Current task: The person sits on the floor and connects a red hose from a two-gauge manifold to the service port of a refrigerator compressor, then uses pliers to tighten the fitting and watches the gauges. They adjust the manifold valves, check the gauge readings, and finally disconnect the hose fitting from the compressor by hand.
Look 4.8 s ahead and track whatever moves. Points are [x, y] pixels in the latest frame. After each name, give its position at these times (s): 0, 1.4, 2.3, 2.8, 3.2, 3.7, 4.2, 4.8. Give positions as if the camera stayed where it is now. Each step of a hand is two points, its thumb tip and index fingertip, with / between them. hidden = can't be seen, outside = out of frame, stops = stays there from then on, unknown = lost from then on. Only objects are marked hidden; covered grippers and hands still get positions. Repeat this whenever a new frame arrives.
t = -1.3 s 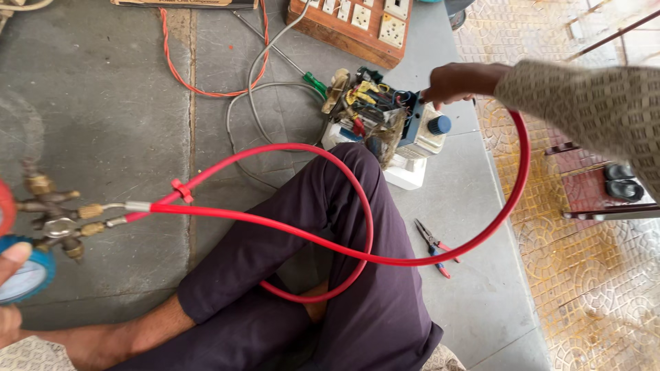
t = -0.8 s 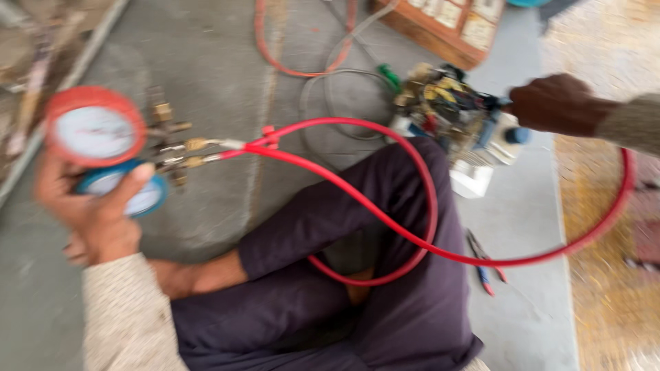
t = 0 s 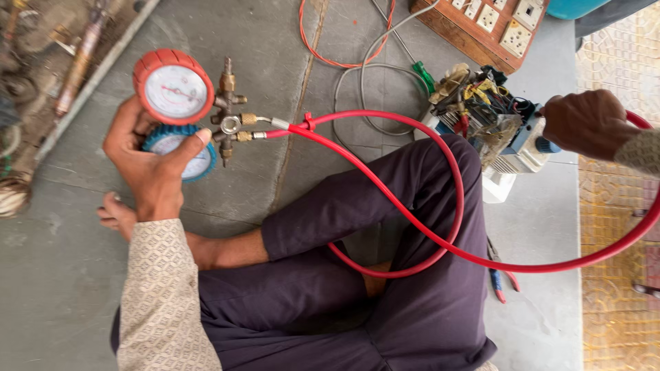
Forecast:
manifold with red and blue gauges: [196, 118] [159, 125] [166, 119] [169, 120] [176, 119] [185, 121] [179, 128] [199, 124]
red and blue handled pliers: [498, 270] [490, 249] [508, 147] [507, 152] [519, 147] [517, 147] [518, 156] [525, 150]
bright red hose: [490, 264] [417, 271] [413, 272] [413, 274] [420, 276] [422, 284] [423, 285] [441, 288]
faded red hose with clip: [456, 175] [405, 204] [402, 206] [402, 209] [406, 209] [411, 213] [409, 214] [425, 210]
left hand: [205, 133]/[163, 92] [153, 159]/[159, 131] [159, 143]/[174, 126] [167, 140]/[169, 118] [179, 134]/[163, 106] [188, 139]/[171, 107] [181, 145]/[168, 124] [209, 144]/[189, 110]
right hand: [557, 114]/[564, 119] [493, 257]/[478, 257] [522, 143]/[501, 146] [524, 149]/[490, 149] [539, 152]/[530, 157] [530, 148]/[519, 155] [538, 152]/[506, 149] [550, 154]/[535, 165]

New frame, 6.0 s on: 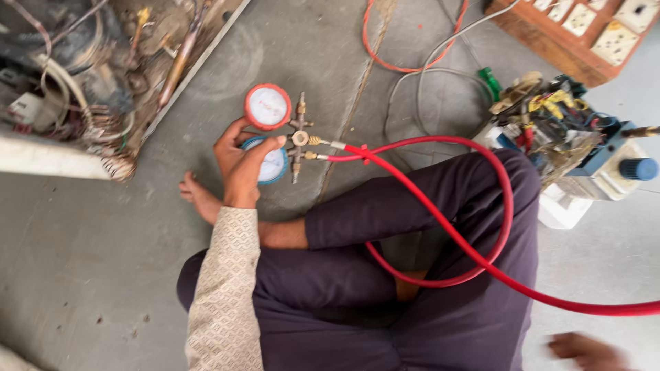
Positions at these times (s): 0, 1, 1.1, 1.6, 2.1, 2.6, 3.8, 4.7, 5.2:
manifold with red and blue gauges: [280, 134] [284, 141] [284, 139] [285, 139] [284, 141] [283, 141] [289, 142] [289, 139] [308, 146]
red and blue handled pliers: hidden [325, 232] [320, 228] [322, 225] [317, 225] [319, 226] [319, 225] [322, 224] [308, 243]
bright red hose: [547, 300] [541, 297] [538, 293] [536, 288] [536, 292] [535, 289] [540, 290] [541, 284] [545, 303]
faded red hose with clip: [506, 185] [507, 178] [506, 177] [504, 175] [507, 180] [506, 180] [509, 178] [512, 172] [523, 177]
left hand: [280, 139]/[262, 118] [284, 145]/[263, 123] [284, 145]/[262, 123] [284, 143]/[262, 124] [281, 144]/[262, 126] [280, 143]/[264, 128] [284, 141]/[268, 128] [283, 140]/[267, 129] [301, 146]/[282, 133]
right hand: [529, 328]/[518, 313] [318, 249]/[311, 237] [312, 246]/[308, 238] [312, 241]/[306, 231] [309, 243]/[303, 234] [306, 246]/[310, 246] [308, 255]/[305, 243] [329, 272]/[324, 249] [320, 292]/[314, 267]

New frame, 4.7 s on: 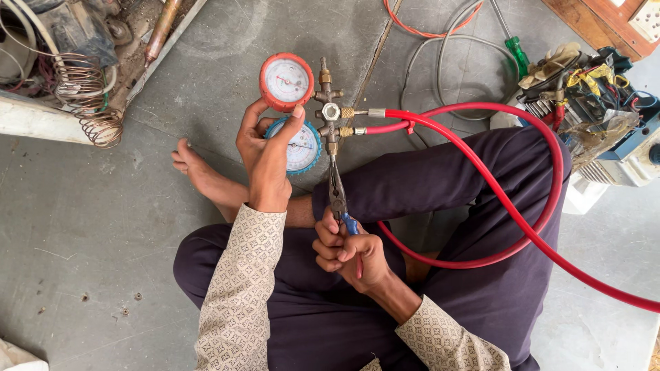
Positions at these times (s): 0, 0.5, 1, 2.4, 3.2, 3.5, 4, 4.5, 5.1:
manifold with red and blue gauges: [306, 111] [325, 119] [317, 117] [363, 35] stops
red and blue handled pliers: [340, 206] [326, 227] [384, 243] [573, 311] [553, 298] [559, 303] [574, 316] [602, 342] hidden
bright red hose: [583, 276] [583, 295] [617, 302] [586, 226] [609, 199] [552, 231] [552, 231] [553, 133] [441, 221]
faded red hose with clip: [557, 157] [567, 162] [566, 168] [547, 194] [617, 147] [583, 175] [527, 230] [406, 235] [333, 242]
left hand: [300, 111]/[281, 98] [319, 120]/[297, 104] [315, 117]/[293, 93] [447, 278]/[431, 264] [545, 209]/[506, 128] [493, 235]/[478, 177] [472, 257]/[444, 210] [327, 233]/[309, 224] [257, 181]/[258, 172]
right hand: [347, 257]/[342, 233] [340, 278]/[332, 252] [385, 268]/[382, 233] [553, 314]/[578, 297] [534, 297]/[549, 284] [430, 250]/[432, 237] [555, 304]/[561, 300] [446, 231]/[470, 204] [322, 157]/[325, 137]

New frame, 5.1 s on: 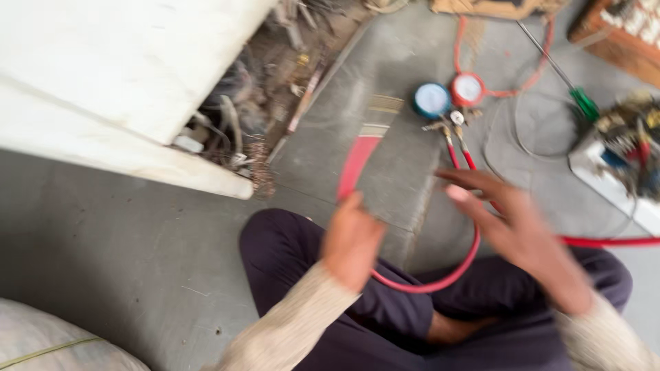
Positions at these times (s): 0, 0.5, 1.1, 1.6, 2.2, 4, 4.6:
faded red hose with clip: [454, 276] [475, 224] [501, 232] [485, 220] [482, 220] [514, 305] [463, 275]
left hand: [375, 224]/[376, 216] [377, 122]/[375, 121] [371, 111]/[385, 109] [405, 129]/[417, 131] [417, 130]/[429, 127] [388, 144]/[404, 142] [406, 154]/[415, 155]
right hand: [456, 198]/[446, 182] [409, 90]/[398, 123] [382, 100]/[397, 98] [311, 53]/[335, 76] [315, 58]/[326, 62] unknown

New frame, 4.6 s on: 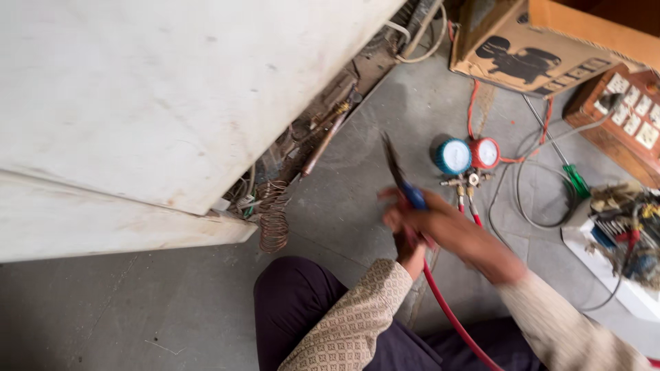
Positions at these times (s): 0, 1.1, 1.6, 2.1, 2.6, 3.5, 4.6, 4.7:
red and blue handled pliers: [406, 185] [366, 138] [363, 138] [361, 140] [361, 133] [358, 140] [359, 141] [363, 135]
faded red hose with clip: [469, 342] [474, 333] [473, 332] [470, 334] [462, 338] [453, 331] [458, 333] [458, 335]
left hand: [415, 205]/[421, 206] [445, 208]/[437, 212] [448, 209]/[443, 210] [445, 212]/[445, 209] [438, 214]/[440, 212] [434, 203]/[447, 210] [440, 204]/[450, 205] [444, 210]/[447, 206]
right hand: [401, 220]/[382, 205] [364, 155]/[369, 148] [362, 156]/[369, 150] [370, 167]/[376, 157] [369, 158]/[370, 137] [366, 168]/[370, 150] [367, 167]/[370, 152] [368, 157]/[366, 141]

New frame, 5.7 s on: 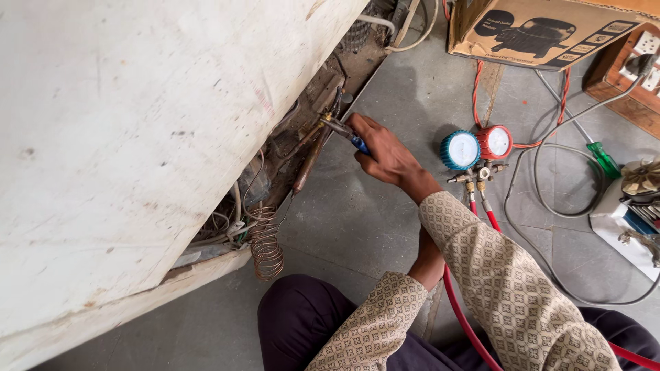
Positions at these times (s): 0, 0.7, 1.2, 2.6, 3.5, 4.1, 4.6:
red and blue handled pliers: [351, 136] [395, 201] stops
faded red hose with clip: [480, 348] [476, 339] [464, 338] [480, 346] [485, 348] [488, 351] outside
small brass valve cap: [327, 116] [333, 109] [319, 114] [326, 114] [330, 113] [337, 109] [393, 172]
left hand: [458, 215]/[451, 203] [447, 209]/[457, 217] [444, 202]/[453, 207] [440, 203]/[453, 207] [444, 208]/[455, 211] [442, 205]/[456, 208] [428, 205]/[441, 203]
right hand: [364, 159]/[357, 140] [341, 110]/[354, 135] [314, 107]/[330, 121] [322, 124]/[321, 117] [325, 126]/[324, 104] [345, 108]/[342, 102] [392, 171]/[396, 159]

